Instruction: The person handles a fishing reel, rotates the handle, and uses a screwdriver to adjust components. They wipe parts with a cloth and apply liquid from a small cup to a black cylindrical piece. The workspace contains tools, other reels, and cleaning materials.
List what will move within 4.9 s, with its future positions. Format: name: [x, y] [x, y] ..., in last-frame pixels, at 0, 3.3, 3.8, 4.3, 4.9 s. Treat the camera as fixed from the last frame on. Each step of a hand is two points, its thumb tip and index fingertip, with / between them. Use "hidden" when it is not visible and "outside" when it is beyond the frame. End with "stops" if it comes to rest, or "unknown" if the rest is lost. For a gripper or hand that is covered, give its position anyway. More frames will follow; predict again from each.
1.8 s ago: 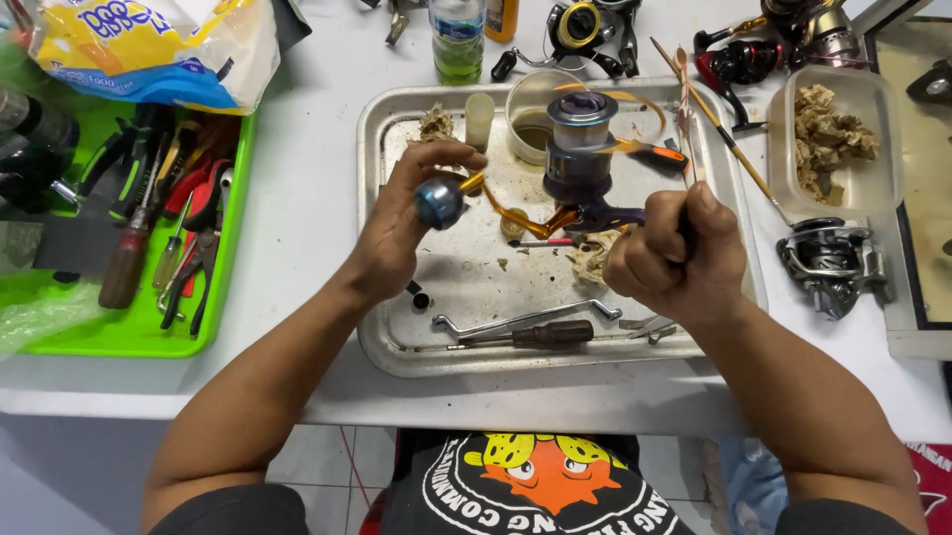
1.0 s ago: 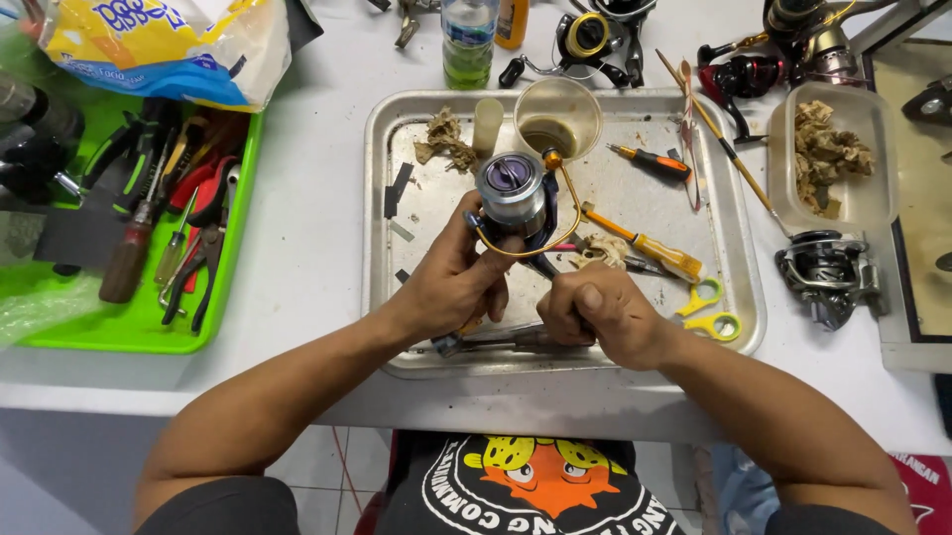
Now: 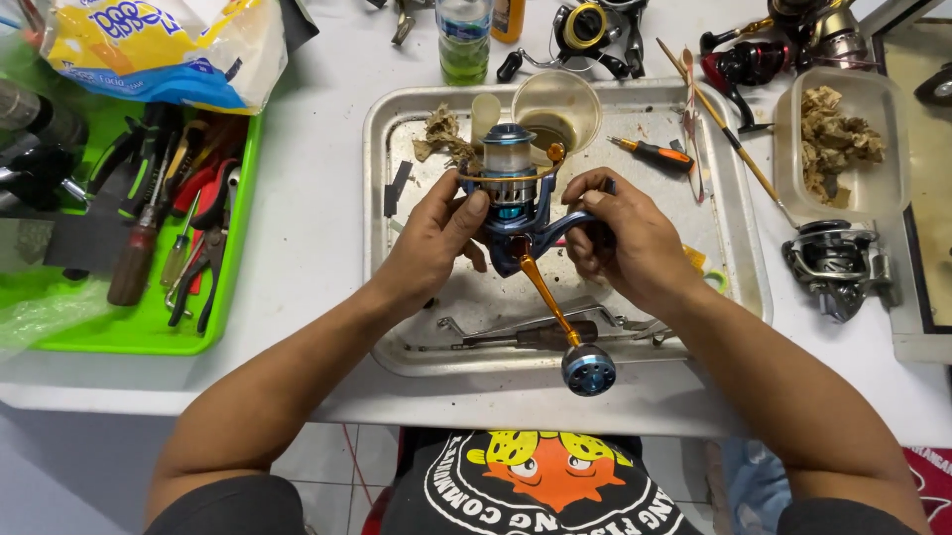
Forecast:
blue spinning reel with orange handle: [513, 205] hidden [362, 32] [355, 35] [342, 40]
right hand: [588, 195]/[565, 194] [579, 250]/[588, 186] [600, 265]/[610, 206] [652, 251]/[654, 217] [594, 288]/[586, 259]

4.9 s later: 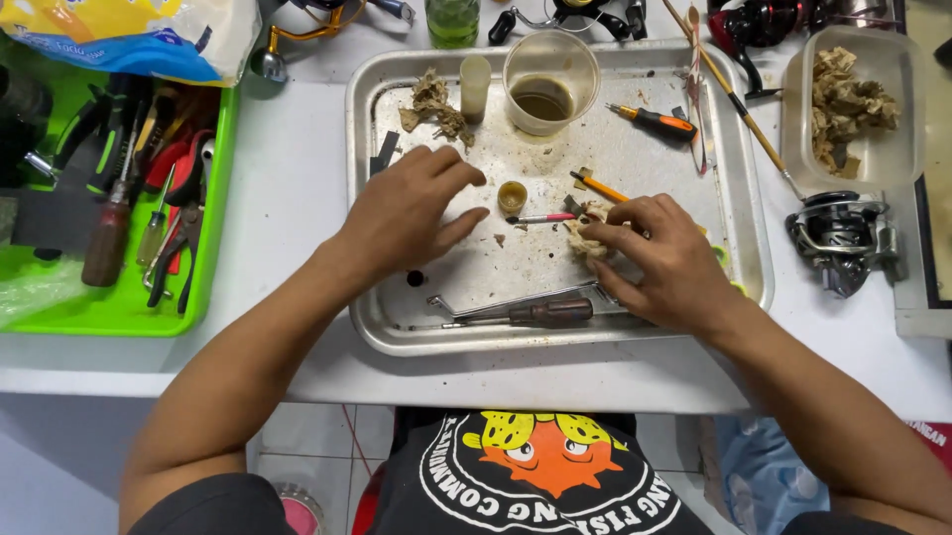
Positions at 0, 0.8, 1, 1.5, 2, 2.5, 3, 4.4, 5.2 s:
small yellow grease cap: [512, 196] [507, 198] [403, 149] [321, 143] [304, 149] stops
translucent grease tube: [474, 86] [474, 86] [474, 86] [473, 89] [413, 88] [353, 86] [293, 85] stops
plastic cup of dirty liquid: [549, 83] [549, 83] [549, 83] [549, 83] [549, 83] [549, 83] [525, 90] [565, 209] [564, 224]
left hand: [484, 219]/[487, 187] [501, 208]/[523, 155] [416, 182]/[409, 114] [324, 159]/[299, 112] [286, 137]/[275, 90] [344, 185]/[319, 173] [372, 204]/[346, 177] [375, 197]/[339, 168] [377, 197]/[338, 167]
right hand: [590, 259]/[582, 229] [532, 146]/[538, 80] [485, 116]/[481, 30] [469, 113]/[440, 26] [327, 71]/outside [301, 115]/[271, 45] [475, 75]/outside [548, 271]/[603, 162] [550, 289]/[611, 198]

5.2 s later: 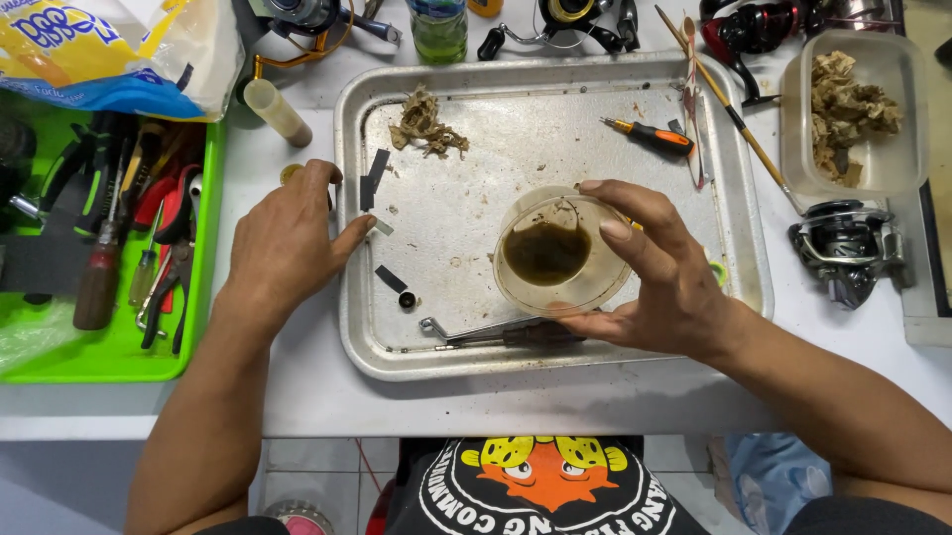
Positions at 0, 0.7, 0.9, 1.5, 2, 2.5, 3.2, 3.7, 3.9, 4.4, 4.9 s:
plastic cup of dirty liquid: [561, 251] [563, 255] [572, 236] [514, 210] [302, 197] [275, 247] [261, 257] [260, 257] [263, 256] [230, 261] [230, 261]
crumpled brown-stained tissue: [425, 125] [425, 125] [425, 125] [425, 125] [425, 125] [425, 125] [425, 125] [410, 141] hidden hidden hidden
bunch of black sandpaper strips: [372, 180] [372, 180] [372, 180] [372, 180] [372, 180] [372, 180] [372, 180] [372, 180] [355, 201] [373, 190] [393, 163]
left hand: [369, 221]/[329, 192] [368, 219]/[329, 187] [367, 217]/[332, 184] [422, 233]/[379, 170] [373, 235]/[255, 56] [315, 274]/[242, 135] [288, 304]/[254, 176] [293, 299]/[254, 186] [298, 298]/[255, 182] [394, 264]/[374, 215] [380, 180]/[389, 179]
right hand: [549, 314]/[607, 230] [572, 318]/[589, 195] [573, 300]/[602, 178] [519, 268]/[539, 137] [321, 256]/[299, 62] [282, 315]/[242, 145] [301, 284]/[253, 156] [420, 140]/[428, 127] [382, 169]/[377, 172] [389, 168]/[395, 159] [414, 149]/[408, 140]

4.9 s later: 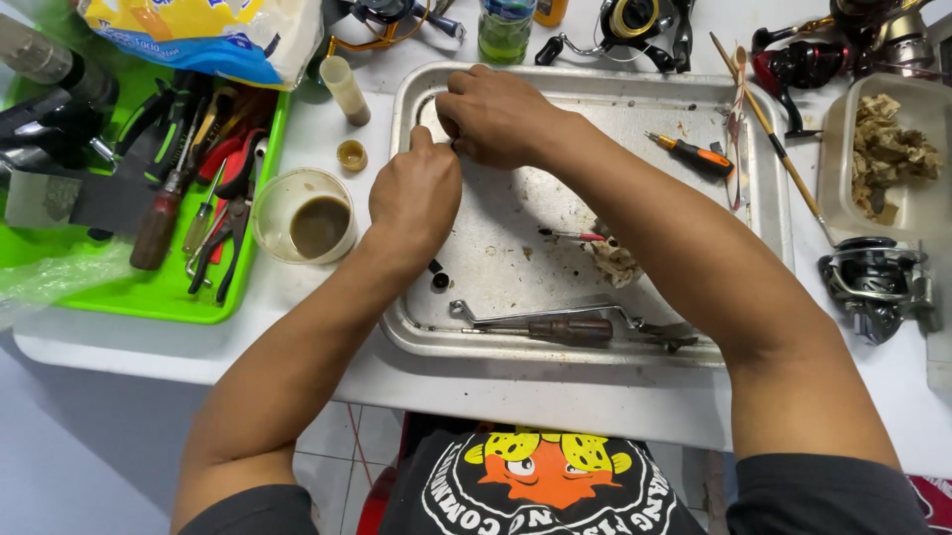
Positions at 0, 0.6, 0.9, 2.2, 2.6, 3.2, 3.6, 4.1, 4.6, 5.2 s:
bunch of black sandpaper strips: [451, 144] [463, 163] [467, 156] [443, 106] [437, 110] [464, 136] [408, 74] [420, 82] [509, 158] [511, 178]
left hand: [426, 164]/[434, 166] [415, 162]/[426, 169] [433, 162]/[432, 161] [438, 123]/[435, 123] [440, 130]/[436, 124] [470, 153]/[472, 150] [416, 92]/[414, 97] [424, 102]/[423, 103] [505, 178]/[505, 186] [504, 193]/[505, 211]
right hand: [462, 139]/[458, 130] [510, 127]/[501, 120] [536, 145]/[527, 149] [458, 185]/[460, 174] [478, 174]/[479, 171] [482, 139]/[487, 131] [429, 203]/[438, 185] [434, 200]/[432, 191] [527, 163]/[539, 150] [544, 167]/[544, 193]

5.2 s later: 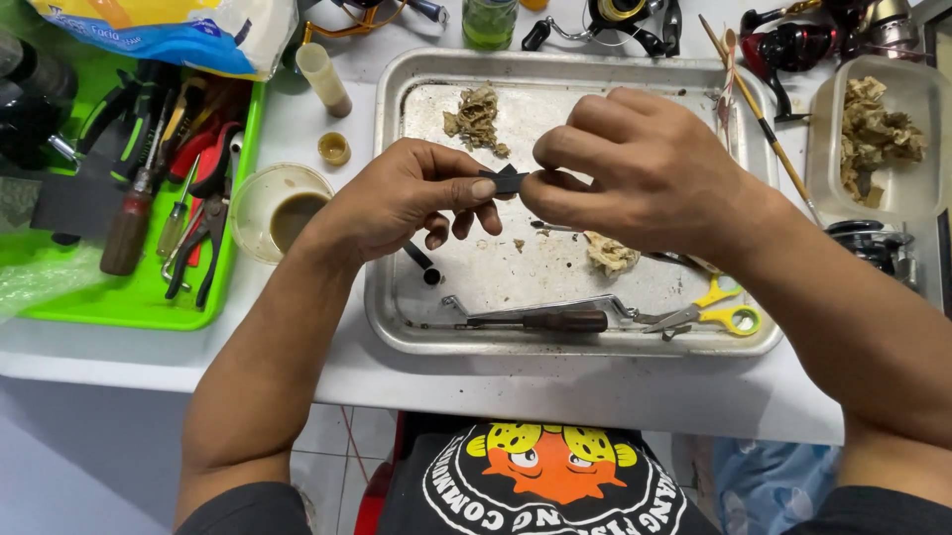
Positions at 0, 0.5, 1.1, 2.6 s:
bunch of black sandpaper strips: [504, 181] [417, 75] [458, 102] [534, 165]
black sandpaper strip: [416, 256] [415, 253] [481, 155] hidden
left hand: [493, 189]/[494, 207] [406, 87]/[415, 90] [449, 111]/[456, 113] [529, 175]/[540, 182]
right hand: [534, 161]/[535, 189] [432, 253]/[407, 234] [491, 165]/[508, 152] [546, 160]/[554, 166]

